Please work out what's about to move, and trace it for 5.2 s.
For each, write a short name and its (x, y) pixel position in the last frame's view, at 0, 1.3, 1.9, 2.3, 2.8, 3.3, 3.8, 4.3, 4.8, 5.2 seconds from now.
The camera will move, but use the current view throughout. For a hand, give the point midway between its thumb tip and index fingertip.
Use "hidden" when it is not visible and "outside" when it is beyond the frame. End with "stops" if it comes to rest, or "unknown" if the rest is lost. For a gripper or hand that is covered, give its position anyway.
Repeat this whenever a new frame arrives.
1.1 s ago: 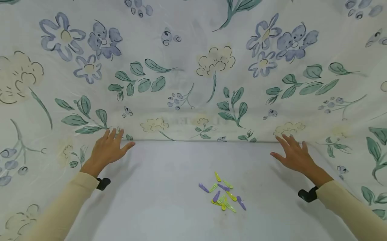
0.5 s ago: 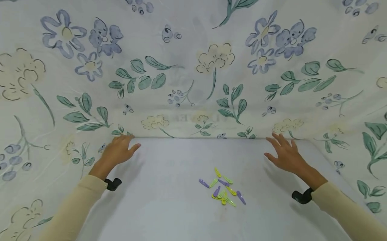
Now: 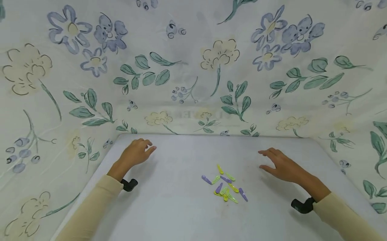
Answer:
left hand: (149, 148) (195, 171) (203, 181) (206, 183) (206, 181) (208, 188) (206, 185) stops
right hand: (255, 161) (239, 193) (238, 196) stops

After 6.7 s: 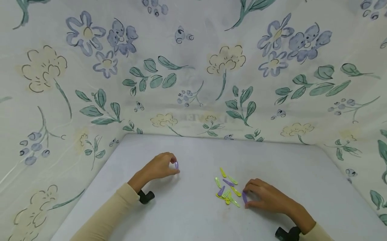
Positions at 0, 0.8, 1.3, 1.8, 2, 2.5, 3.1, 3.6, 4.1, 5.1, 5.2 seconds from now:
purple snap hair clip: (177, 165) (151, 158) (152, 161) (153, 162) (155, 162) (167, 166) stops
purple snap hair clip: (244, 197) (245, 197) (244, 197) (244, 197) (244, 198) (244, 197) (244, 195) (245, 180) (231, 176) (185, 156) (181, 158)
left hand: (173, 168) (149, 161) (150, 164) (150, 163) (153, 164) (164, 168) stops
right hand: (240, 201) (240, 200) (240, 200) (239, 200) (239, 200) (239, 200) (240, 198) (240, 183) (227, 178) (179, 160) (175, 160)

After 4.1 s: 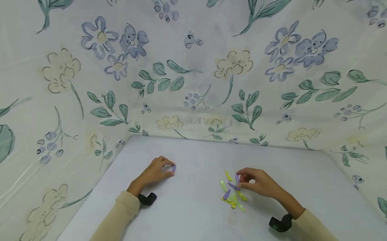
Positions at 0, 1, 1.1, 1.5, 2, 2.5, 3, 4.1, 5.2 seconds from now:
purple snap hair clip: (237, 179) (191, 158) (187, 160) (178, 165) (177, 168) stops
right hand: (233, 181) (186, 161) (182, 162) (173, 167) (172, 170) (173, 172) (173, 172) (204, 168) (231, 186)

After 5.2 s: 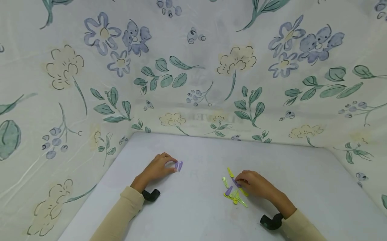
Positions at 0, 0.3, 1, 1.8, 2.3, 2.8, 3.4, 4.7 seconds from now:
purple snap hair clip: (236, 183) (235, 183) (234, 182) (237, 185) (237, 186) (233, 173) (215, 165) (190, 164)
right hand: (233, 183) (231, 184) (232, 185) (233, 187) (233, 188) (229, 176) (211, 168) (185, 166)

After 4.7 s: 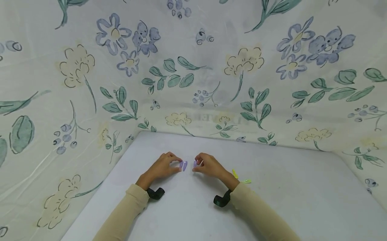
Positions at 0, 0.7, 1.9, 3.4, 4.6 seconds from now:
right hand: (190, 166) (185, 167) (196, 167) (230, 195) (227, 192)

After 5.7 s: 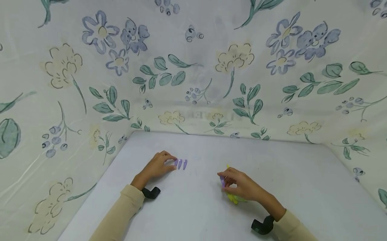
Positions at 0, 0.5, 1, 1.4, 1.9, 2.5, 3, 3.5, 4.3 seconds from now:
purple snap hair clip: (223, 181) (220, 185) (219, 187) (217, 185) (207, 167) (192, 164) stops
right hand: (216, 184) (214, 187) (214, 190) (212, 189) (202, 169) (187, 165) (184, 165) (184, 166) (188, 160)

